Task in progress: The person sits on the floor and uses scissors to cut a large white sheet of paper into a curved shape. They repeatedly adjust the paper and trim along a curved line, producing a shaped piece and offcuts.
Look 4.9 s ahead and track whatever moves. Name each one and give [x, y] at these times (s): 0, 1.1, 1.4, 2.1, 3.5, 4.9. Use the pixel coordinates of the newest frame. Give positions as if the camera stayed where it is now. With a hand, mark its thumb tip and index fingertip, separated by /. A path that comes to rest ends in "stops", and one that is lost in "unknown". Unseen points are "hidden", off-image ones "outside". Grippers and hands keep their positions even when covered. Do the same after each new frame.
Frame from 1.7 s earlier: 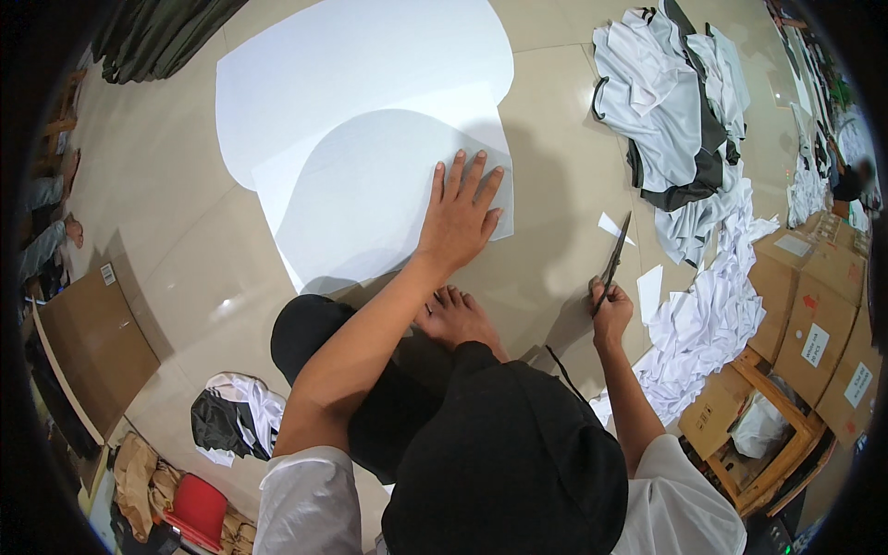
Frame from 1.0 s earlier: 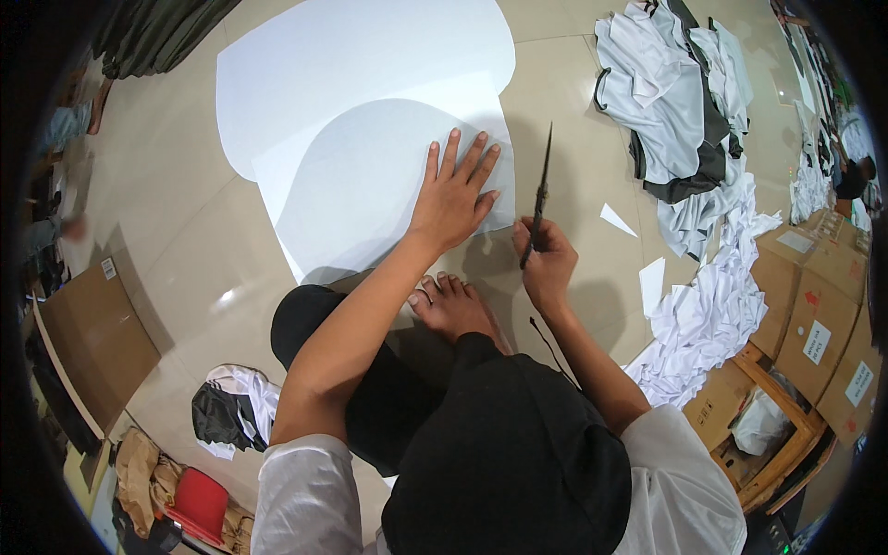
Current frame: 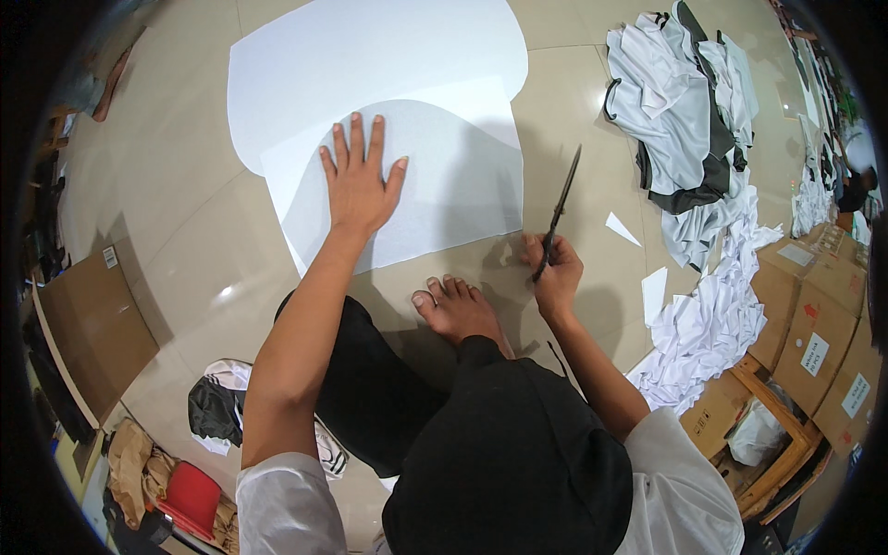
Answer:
black tailor's scissors: [558, 214] [523, 286] [519, 283] [520, 275] [521, 280] [522, 269]
left hand: [402, 160]/[377, 118] [494, 229]/[494, 222] stops
right hand: [528, 239]/[530, 243] [510, 306]/[512, 326] [508, 306]/[508, 324] [509, 301]/[511, 317] [509, 309]/[510, 321] [509, 296]/[511, 308]

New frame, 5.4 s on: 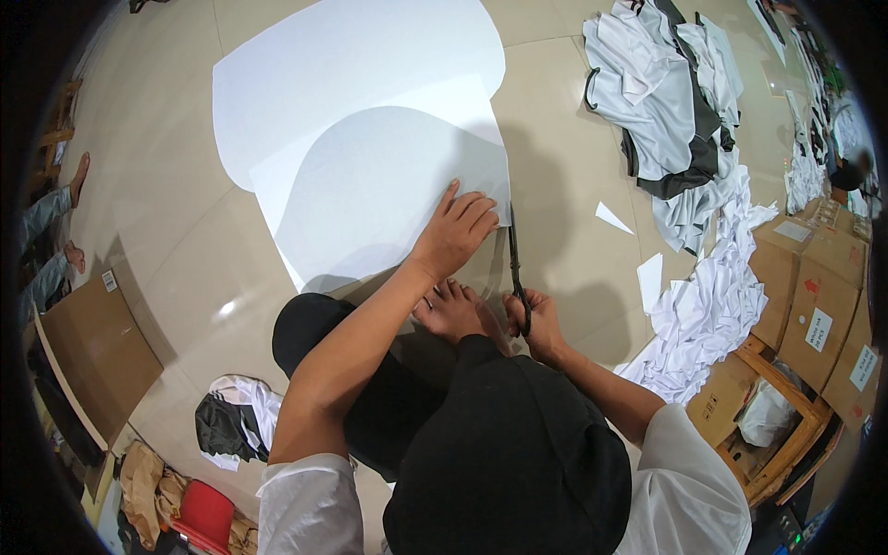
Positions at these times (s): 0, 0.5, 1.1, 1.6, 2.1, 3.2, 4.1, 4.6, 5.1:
black tailor's scissors: [515, 266] [514, 268] [513, 256] [513, 257] [512, 258] [514, 245] [513, 236] stops
right hand: [504, 295]/[507, 309] [504, 296]/[508, 310] [502, 282]/[505, 296] [501, 285]/[502, 296] [502, 285]/[504, 299] [501, 273]/[504, 286] [501, 264]/[504, 278] [501, 267]/[505, 276] [501, 259]/[503, 272]

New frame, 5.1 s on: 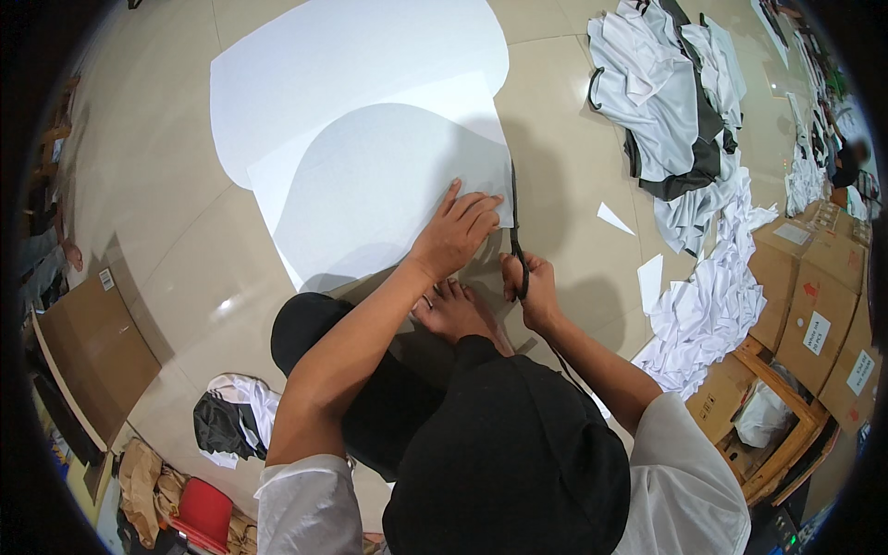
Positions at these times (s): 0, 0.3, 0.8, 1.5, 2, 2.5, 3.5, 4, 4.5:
black tailor's scissors: [515, 230] [515, 225] [514, 227] [516, 222] [516, 216] [516, 216] [532, 229] [570, 208] [553, 151]
left hand: [489, 228]/[490, 220] [489, 228]/[490, 220] [491, 228]/[491, 220] [491, 228]/[489, 222] [491, 228]/[491, 220] [491, 228]/[491, 220] [492, 228]/[490, 222] [484, 212]/[481, 189] [453, 186]/[420, 141]
right hand: [502, 259]/[504, 271] [502, 252]/[504, 266] [500, 255]/[503, 267] [500, 252]/[502, 263] [503, 243]/[503, 255] [502, 245]/[501, 256] [518, 252]/[519, 266] [548, 233]/[555, 252] [532, 173]/[564, 172]

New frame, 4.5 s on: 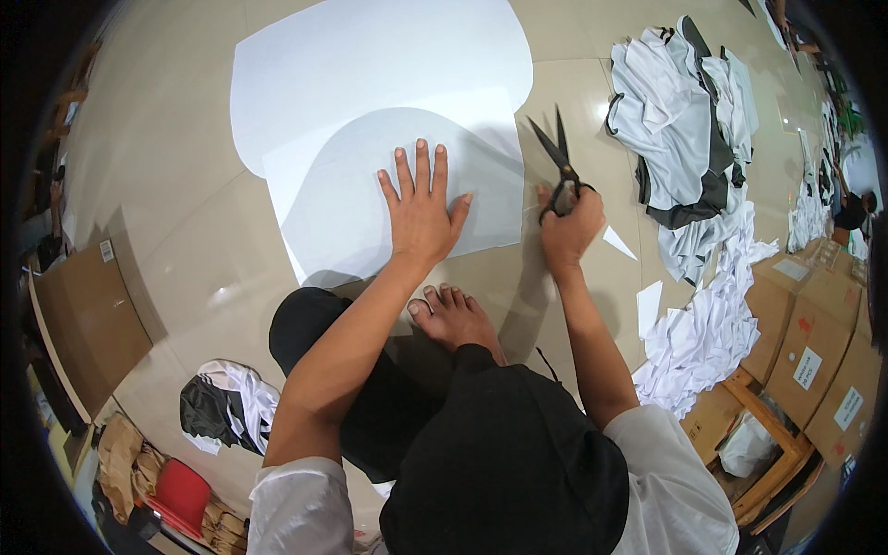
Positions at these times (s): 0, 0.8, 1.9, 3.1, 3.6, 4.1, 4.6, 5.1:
black tailor's scissors: [566, 171] [526, 137] [488, 139] [554, 214] [537, 227] [530, 222] stops
left hand: [465, 196]/[438, 148] [434, 191]/[396, 154] [361, 193]/[315, 175] [382, 190]/[337, 163] [377, 191]/[332, 168] [368, 197]/[322, 177] unknown
right hand: [544, 191]/[575, 192] [512, 165]/[538, 155] [479, 164]/[504, 150] [557, 248]/[575, 253] [548, 253]/[569, 257] [540, 251]/[556, 258] stops

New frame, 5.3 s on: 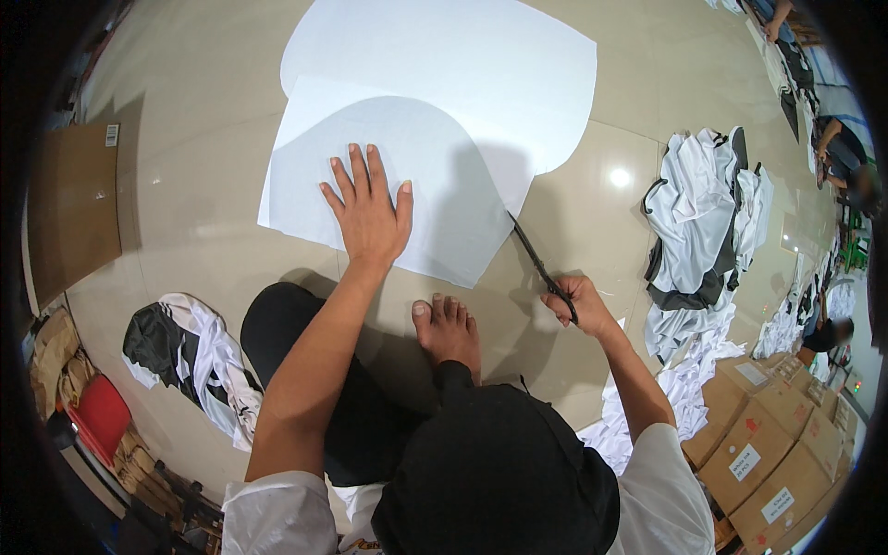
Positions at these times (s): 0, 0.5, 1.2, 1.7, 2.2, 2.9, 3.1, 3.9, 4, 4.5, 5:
black tailor's scissors: [540, 266] [536, 260] [533, 257] [531, 259] [528, 247] [524, 248] [524, 247] [516, 234] [515, 233] [512, 220] [512, 223]
right hand: [543, 297]/[557, 309] [537, 291]/[550, 303] [532, 287]/[543, 298] [532, 290]/[544, 301] [526, 278]/[538, 290] [522, 280]/[534, 292] [521, 278]/[534, 292] [513, 268]/[525, 280] [513, 267]/[525, 280] [509, 251]/[522, 267] [510, 254]/[524, 270]

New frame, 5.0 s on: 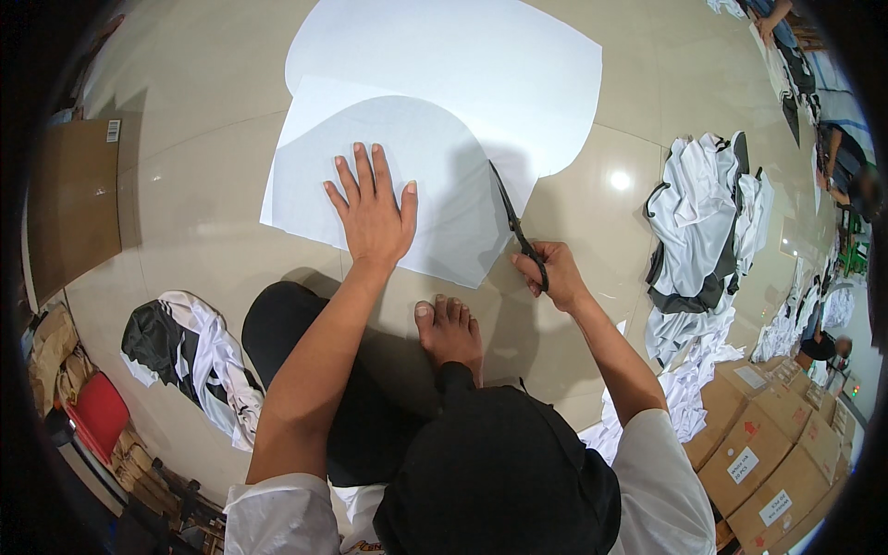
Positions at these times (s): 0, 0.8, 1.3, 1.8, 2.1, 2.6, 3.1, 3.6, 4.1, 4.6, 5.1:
black tailor's scissors: [515, 225] [510, 209] [510, 204] [507, 195] [509, 197] [507, 188] [507, 187] [504, 176] [504, 173] [500, 163] [501, 161]
right hand: [513, 256]/[526, 272] [508, 241]/[522, 257] [508, 234]/[524, 253] [506, 228]/[522, 244] [508, 231]/[523, 246] [508, 220]/[528, 235] [510, 224]/[531, 235] [505, 206]/[526, 222] [507, 208]/[528, 219] [505, 195]/[524, 208] [509, 195]/[528, 206]

